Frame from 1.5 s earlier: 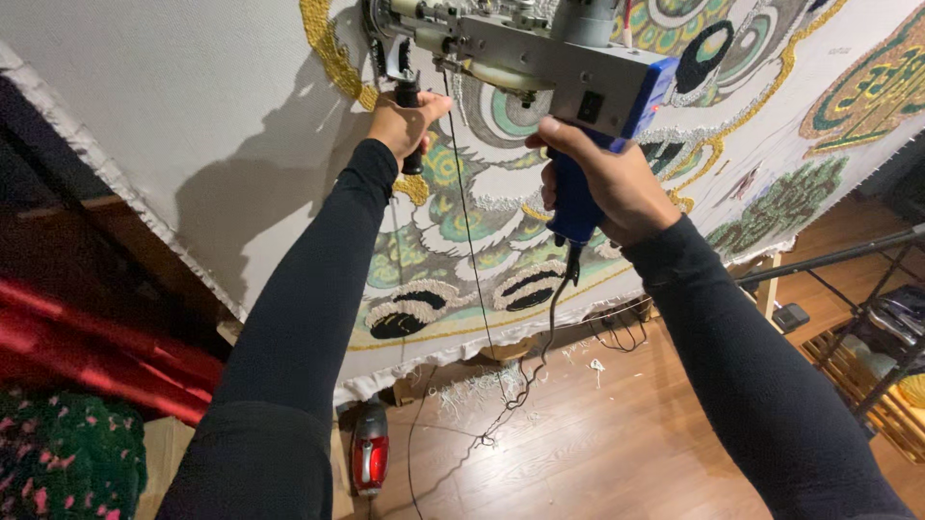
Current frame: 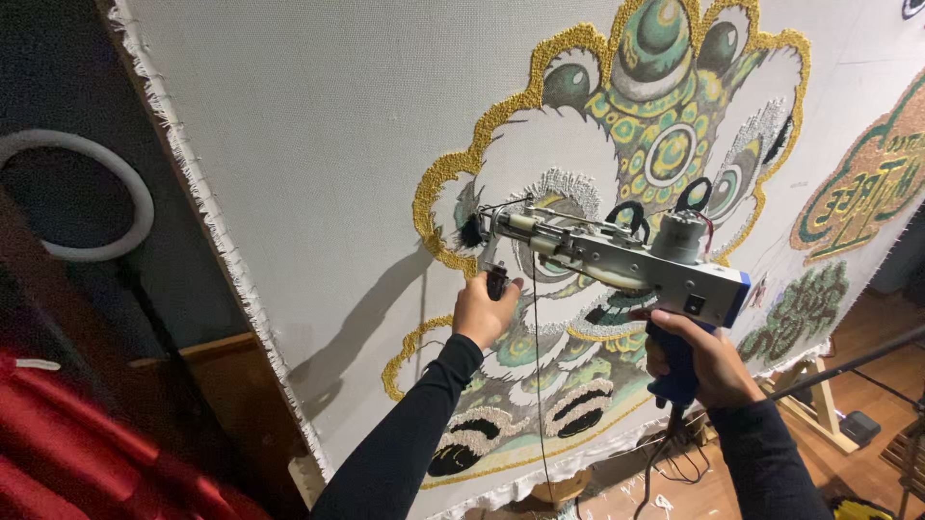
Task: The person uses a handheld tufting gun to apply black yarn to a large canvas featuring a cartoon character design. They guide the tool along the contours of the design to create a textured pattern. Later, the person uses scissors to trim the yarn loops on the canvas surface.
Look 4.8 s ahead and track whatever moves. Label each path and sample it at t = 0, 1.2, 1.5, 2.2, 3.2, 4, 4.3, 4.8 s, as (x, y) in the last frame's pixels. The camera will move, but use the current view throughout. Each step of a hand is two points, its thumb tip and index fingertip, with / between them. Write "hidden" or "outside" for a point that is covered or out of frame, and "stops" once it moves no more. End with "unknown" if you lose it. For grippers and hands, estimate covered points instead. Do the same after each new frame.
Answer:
silver and blue tufting gun: (636, 272) (621, 276) (622, 277) (617, 274) (567, 262) (573, 255) stops
left hand: (519, 284)/(500, 292) (513, 291)/(497, 298) (513, 289)/(495, 296) (513, 288)/(496, 297) (482, 260)/(471, 272) (477, 255)/(464, 264) (476, 252)/(462, 261) (474, 247)/(464, 254)
right hand: (657, 315)/(643, 320) (639, 322)/(616, 327) (641, 321)/(616, 327) (639, 317)/(615, 326) (564, 307)/(574, 303) (564, 286)/(559, 306) stops

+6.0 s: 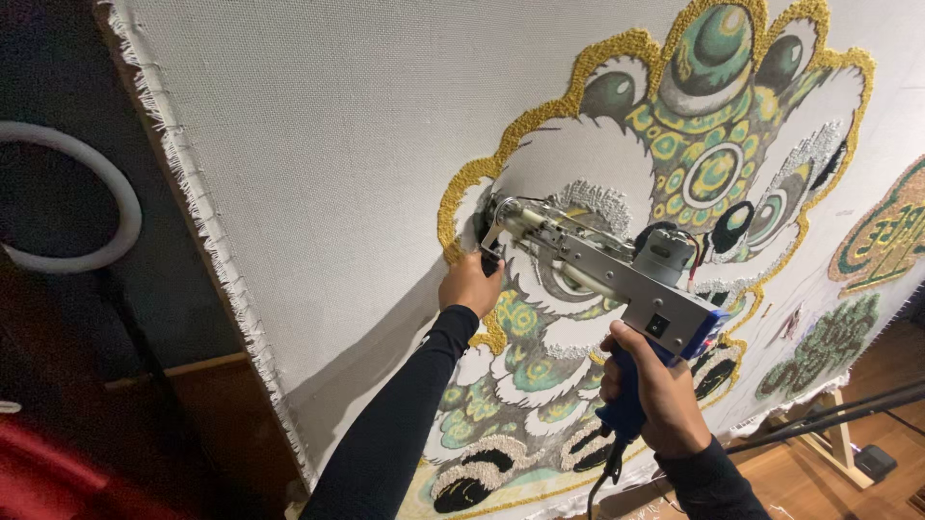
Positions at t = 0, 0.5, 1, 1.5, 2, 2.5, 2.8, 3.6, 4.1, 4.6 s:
silver and blue tufting gun: (624, 283) (628, 282) (648, 301) (684, 315) (687, 324) (668, 326) (662, 321) (614, 292) (608, 285) (612, 281)
left hand: (501, 264)/(486, 271) (506, 260)/(494, 267) (550, 283)/(531, 286) (576, 301)/(572, 300) (572, 311)/(572, 311) (553, 324)/(547, 333) (551, 321)/(546, 326) (514, 281)/(504, 290) (509, 276)/(495, 285) (513, 269)/(503, 279)
right hand: (619, 328)/(613, 340) (623, 328)/(615, 345) (661, 358)/(644, 372) (712, 386)/(683, 397) (718, 396)/(677, 403) (692, 392)/(653, 399) (686, 385)/(649, 393) (617, 341)/(596, 365) (610, 332)/(590, 356) (613, 324)/(592, 349)

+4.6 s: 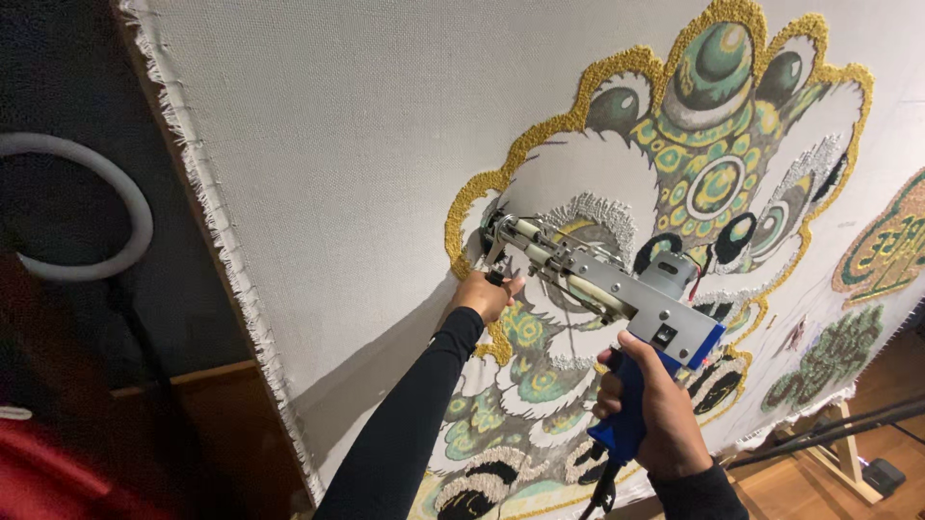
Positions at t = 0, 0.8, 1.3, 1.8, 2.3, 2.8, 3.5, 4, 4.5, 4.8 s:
silver and blue tufting gun: (622, 293) (633, 287) (637, 288) (684, 310) (709, 328) (683, 326) (651, 299) (630, 288) stops
left hand: (521, 281)/(510, 290) (532, 275)/(517, 287) (538, 275)/(522, 283) (579, 291)/(580, 304) (588, 309)/(584, 307) (564, 313)/(562, 321) (555, 298)/(548, 300) (529, 276)/(519, 284) (536, 269)/(525, 277) (543, 266)/(535, 273)
right hand: (625, 337)/(603, 362) (640, 333)/(616, 356) (643, 337)/(621, 357) (714, 371)/(670, 379) (745, 399)/(690, 396) (710, 388)/(661, 391) (672, 360)/(640, 369) (636, 337)/(620, 357) (638, 333)/(627, 353) (631, 343)/(641, 371)

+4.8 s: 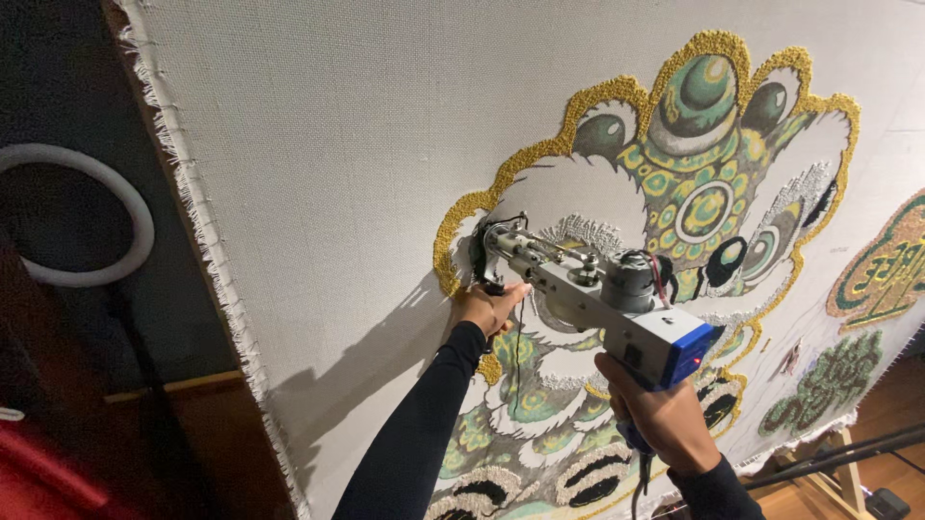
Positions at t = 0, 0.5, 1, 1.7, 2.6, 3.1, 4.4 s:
silver and blue tufting gun: (607, 306) (610, 303) (612, 295) (626, 297) (694, 341) (677, 349) (611, 308)
left hand: (527, 286)/(521, 293) (527, 280)/(521, 283) (520, 281)/(519, 283) (530, 286)/(527, 284) (579, 322)/(577, 325) (564, 326)/(565, 336) (526, 291)/(523, 297)
right hand: (603, 362)/(613, 391) (606, 356)/(615, 379) (611, 344)/(603, 361) (634, 350)/(612, 363) (729, 412)/(673, 403) (708, 417)/(658, 411) (614, 366)/(622, 380)

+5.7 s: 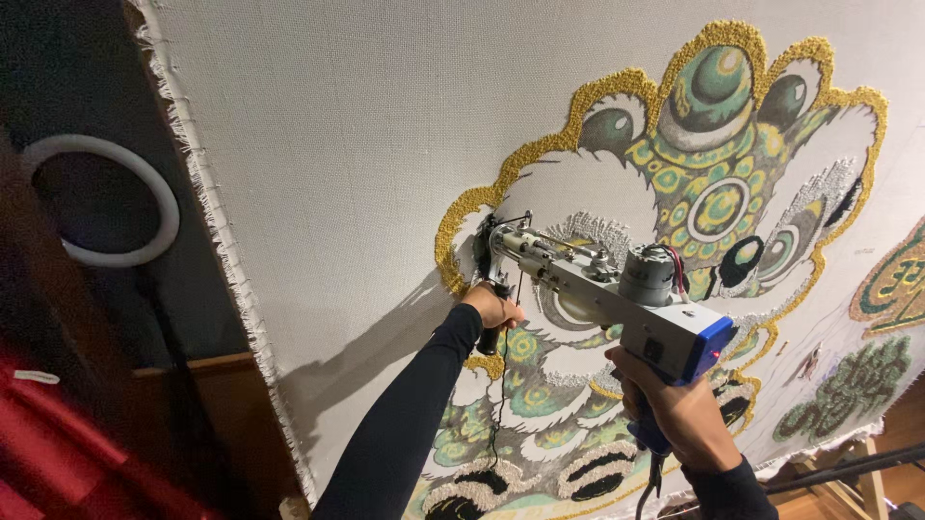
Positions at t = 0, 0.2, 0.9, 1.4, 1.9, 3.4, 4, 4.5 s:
silver and blue tufting gun: (619, 303) (615, 301) (609, 294) (614, 291) (618, 290) (654, 374) (645, 367) (633, 348)
left hand: (522, 317)/(512, 320) (519, 321)/(507, 324) (522, 275)/(506, 293) (525, 271)/(511, 290) (525, 270)/(503, 288) (535, 341)/(522, 351) (517, 348)/(509, 357) (513, 337)/(501, 345)
right hand: (617, 359)/(625, 386) (617, 358)/(625, 382) (601, 347)/(605, 360) (609, 341)/(612, 361) (614, 341)/(615, 354) (673, 442)/(625, 430) (665, 436)/(620, 422) (650, 412)/(608, 403)

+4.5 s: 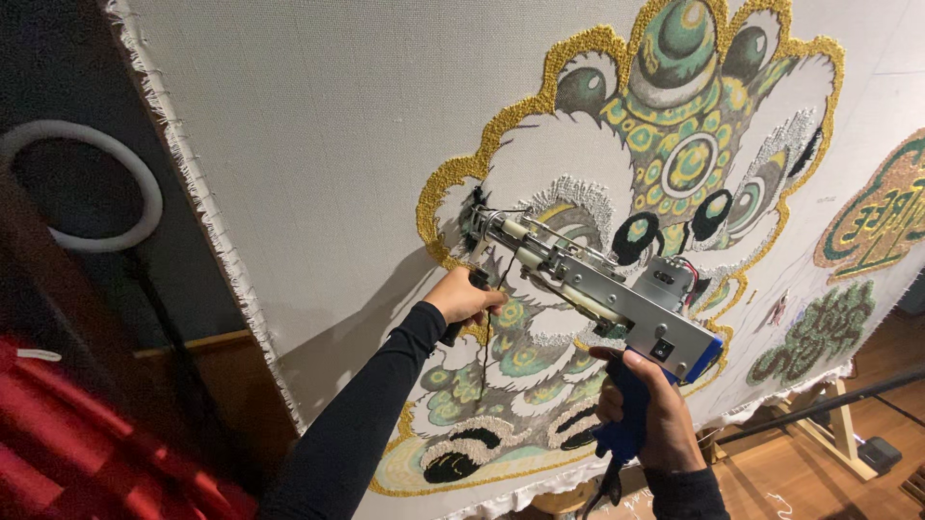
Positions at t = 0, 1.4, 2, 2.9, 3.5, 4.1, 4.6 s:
silver and blue tufting gun: (616, 300) (576, 258) (579, 248) (635, 279) (658, 295) (655, 321) (649, 327)
left hand: (504, 298)/(493, 307) (490, 241)/(473, 264) (489, 232)/(474, 252) (542, 263)/(533, 241) (556, 273)/(554, 277) (533, 298)/(530, 273) (512, 299)/(523, 270)
right hand: (632, 356)/(594, 353) (571, 299)/(566, 311) (573, 291)/(557, 309) (657, 334)/(611, 334) (686, 359)/(635, 351) (683, 386)/(635, 373) (684, 391)/(629, 379)

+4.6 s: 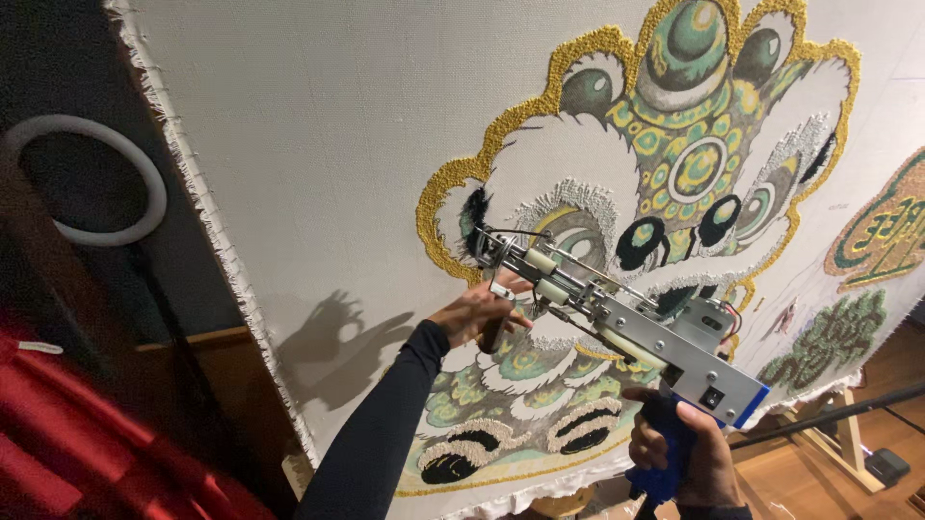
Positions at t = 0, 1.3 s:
silver and blue tufting gun: (647, 338) (641, 361)
left hand: (505, 306)/(519, 275) (516, 318)/(514, 331)
right hand: (683, 406)/(625, 391) (683, 433)/(627, 421)

